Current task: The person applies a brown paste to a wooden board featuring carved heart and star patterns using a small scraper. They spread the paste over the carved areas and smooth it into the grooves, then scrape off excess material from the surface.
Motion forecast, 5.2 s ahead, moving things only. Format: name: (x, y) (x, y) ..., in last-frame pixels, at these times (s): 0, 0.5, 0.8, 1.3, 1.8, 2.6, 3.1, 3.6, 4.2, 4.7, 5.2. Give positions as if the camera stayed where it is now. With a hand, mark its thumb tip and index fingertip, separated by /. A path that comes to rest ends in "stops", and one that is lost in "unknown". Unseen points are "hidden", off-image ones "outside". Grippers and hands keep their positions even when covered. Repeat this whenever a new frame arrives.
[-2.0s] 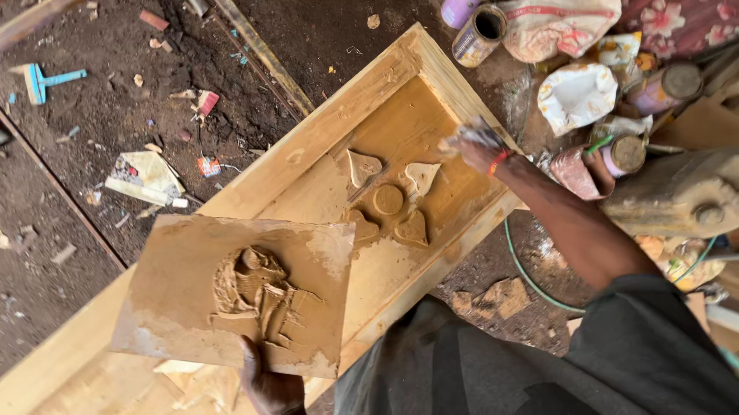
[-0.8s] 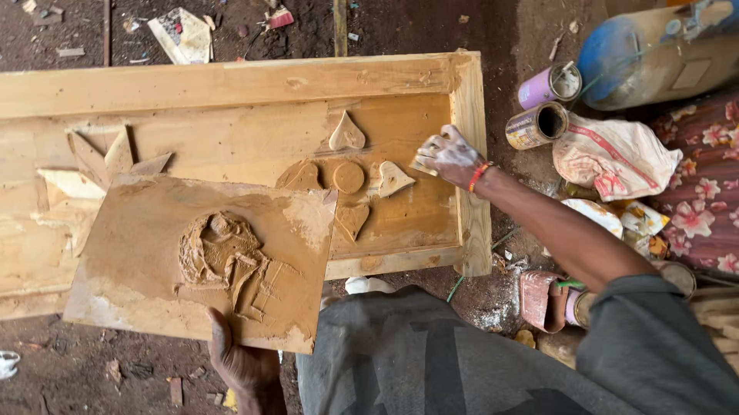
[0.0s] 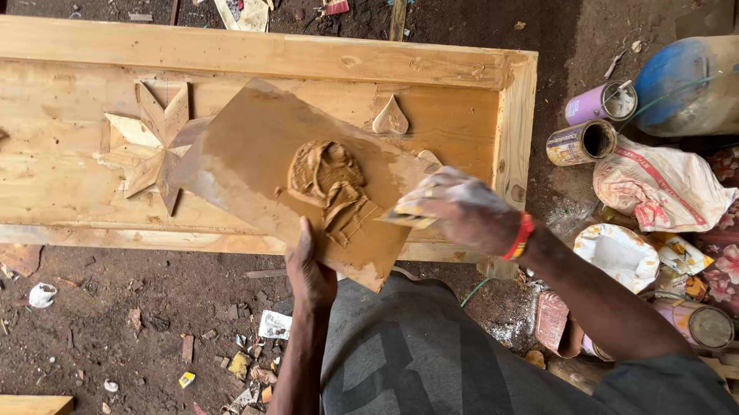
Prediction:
flat rectangular sheet with brown paste: (303, 182) (299, 185) (262, 200) (241, 220) (230, 232) (246, 207) (239, 198) (75, 144) (97, 127) (142, 108) (139, 89)
small metal scraper: (410, 214) (479, 161) (468, 147) (456, 140) (478, 151) (475, 227) (475, 217) (389, 230) (404, 248) (442, 232) (434, 226)
left hand: (304, 224)/(317, 223) (289, 223)/(306, 221) (259, 242)/(269, 228) (244, 261)/(254, 243) (236, 274)/(251, 252) (242, 250)/(258, 227) (224, 241)/(243, 217) (51, 200)/(90, 172) (52, 164)/(99, 159) (88, 131)/(136, 126) (88, 104)/(139, 106)
right hand: (430, 203)/(414, 206) (483, 182)/(469, 175) (477, 153)/(462, 153) (472, 141)/(452, 144) (482, 154)/(468, 160) (480, 227)/(469, 217) (478, 211)/(475, 202) (394, 228)/(392, 217) (407, 254)/(410, 246) (436, 235)/(443, 230) (436, 236)/(440, 223)

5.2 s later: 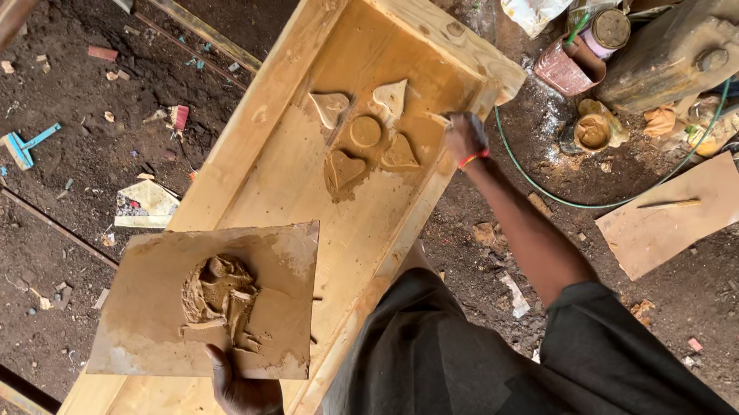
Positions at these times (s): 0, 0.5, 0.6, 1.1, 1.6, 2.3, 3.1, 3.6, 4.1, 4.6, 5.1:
flat rectangular sheet with brown paste: (208, 301) (211, 269) (217, 265) (218, 245) (216, 240) (214, 248) (219, 239) (208, 240) (216, 236) (213, 246) (194, 323)
small metal scraper: (441, 120) (461, 104) (465, 82) (464, 85) (440, 133) (460, 89) (452, 72) (429, 145) (448, 111) (435, 147) (413, 157)
left hand: (206, 347)/(220, 311) (209, 313)/(226, 282) (210, 308)/(230, 277) (212, 289)/(231, 264) (212, 282)/(229, 254) (207, 288)/(234, 261) (211, 279)/(233, 256) (203, 281)/(230, 255) (211, 279)/(228, 253) (209, 295)/(222, 266) (201, 368)/(209, 334)
right hand: (451, 123)/(441, 114) (458, 114)/(449, 103) (461, 98)/(461, 82) (466, 97)/(462, 93) (439, 142)/(440, 135) (460, 100)/(464, 81) (454, 86)/(456, 71) (445, 147)/(439, 143) (454, 121)/(454, 114) (434, 153)/(433, 158) (423, 161)/(417, 157)

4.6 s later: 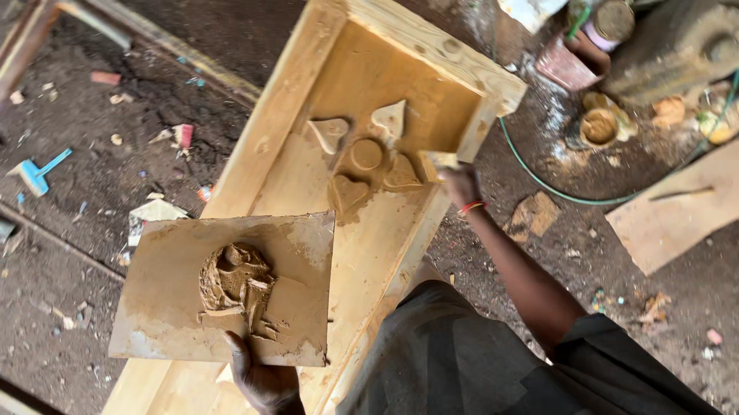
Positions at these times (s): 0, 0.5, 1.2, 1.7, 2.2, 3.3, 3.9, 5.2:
flat rectangular sheet with brown paste: (226, 288) (213, 363) outside outside outside outside outside outside
small metal scraper: (439, 165) (417, 181) (453, 211) (454, 202) (349, 322) (340, 318) (341, 327) (347, 337)
left hand: (226, 339)/(237, 306) (222, 408)/(227, 371) outside outside outside outside outside outside
right hand: (438, 171)/(437, 175) (427, 185)/(420, 180) (460, 212)/(453, 207) (459, 205)/(451, 202) (359, 319)/(354, 316) (353, 315)/(342, 315) (354, 324)/(337, 331) (349, 330)/(345, 335)

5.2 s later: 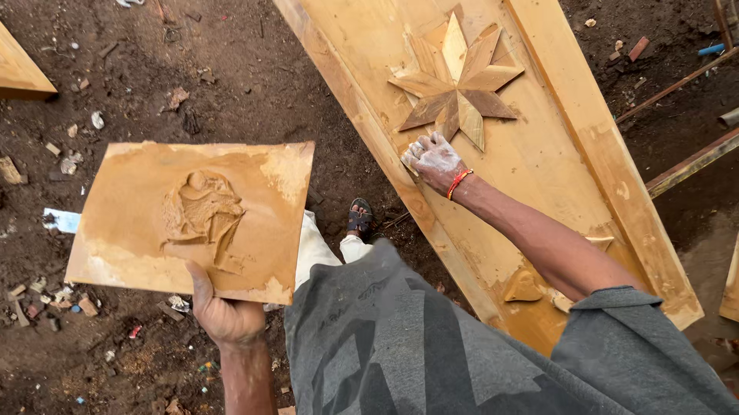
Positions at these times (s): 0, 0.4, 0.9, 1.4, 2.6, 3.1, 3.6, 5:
flat rectangular sheet with brown paste: (194, 220) (186, 238) (199, 236) (196, 243) (186, 208) (176, 201) (147, 145) (65, 40)
small metal scraper: (411, 163) (429, 171) (441, 183) (434, 187) (380, 105) (406, 112) (352, 156) (373, 119)
left hand: (189, 270)/(201, 236) (187, 286)/(197, 249) (198, 283)/(207, 246) (199, 293)/(204, 256) (189, 258)/(198, 230) (175, 245)/(189, 217) (134, 189)/(154, 164) (19, 80)/(60, 65)
right hand: (419, 169)/(414, 161) (437, 177)/(431, 171) (448, 187)/(437, 183) (443, 184)/(437, 186) (390, 115)/(387, 114) (414, 107)/(412, 110) (362, 164)/(353, 154) (361, 134)/(373, 110)

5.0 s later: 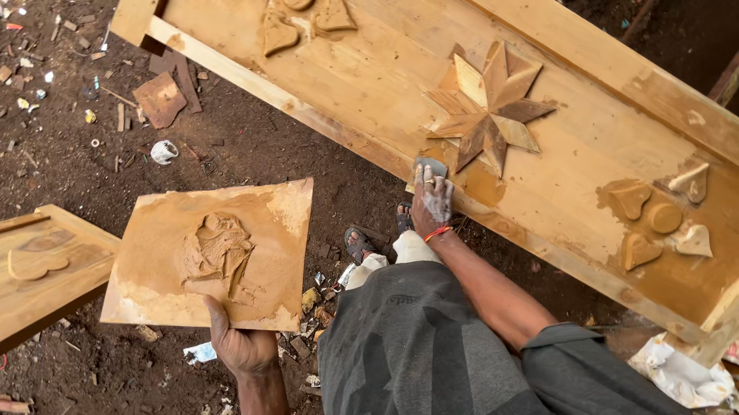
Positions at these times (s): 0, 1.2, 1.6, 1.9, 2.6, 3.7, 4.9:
flat rectangular sheet with brown paste: (210, 256) (228, 260) (207, 261) (73, 378) (154, 354) (257, 198) (207, 210)
small metal scraper: (427, 172) (442, 155) (387, 143) (271, 141) (384, 138) (323, 237) (431, 146)
left hand: (203, 304)/(212, 274) (223, 304)/(232, 277) (196, 314)/(206, 280) outside/(102, 383) (168, 403)/(170, 362) (249, 241)/(266, 220) (196, 247)/(213, 225)
right hand: (423, 188)/(424, 165) (444, 157)/(443, 135) (391, 148)/(393, 134) (267, 152)/(277, 146) (382, 149)/(378, 143) (348, 228)/(326, 232) (429, 153)/(447, 151)

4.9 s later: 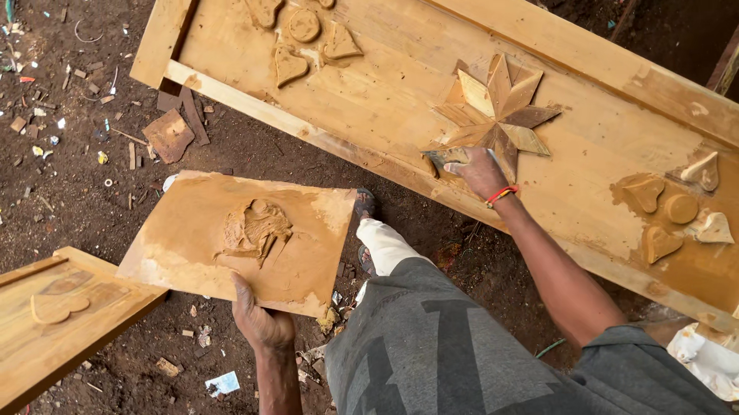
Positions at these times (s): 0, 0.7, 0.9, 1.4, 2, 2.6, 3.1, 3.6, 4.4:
flat rectangular sheet with brown paste: (240, 241) (230, 21) outside outside outside outside outside outside outside
small metal scraper: (446, 160) (445, 152) (448, 173) (378, 197) (383, 182) (290, 65) outside (270, 18) outside
left hand: (233, 279)/(246, 256) (204, 64)/(226, 59) (232, 11)/(260, 17) outside outside outside outside outside outside
right hand: (445, 167)/(461, 164) (452, 156)/(450, 152) (453, 177)/(452, 172) (380, 203)/(381, 198) (384, 189)/(389, 186) (295, 74)/(303, 73) outside (258, 19)/(271, 28) outside

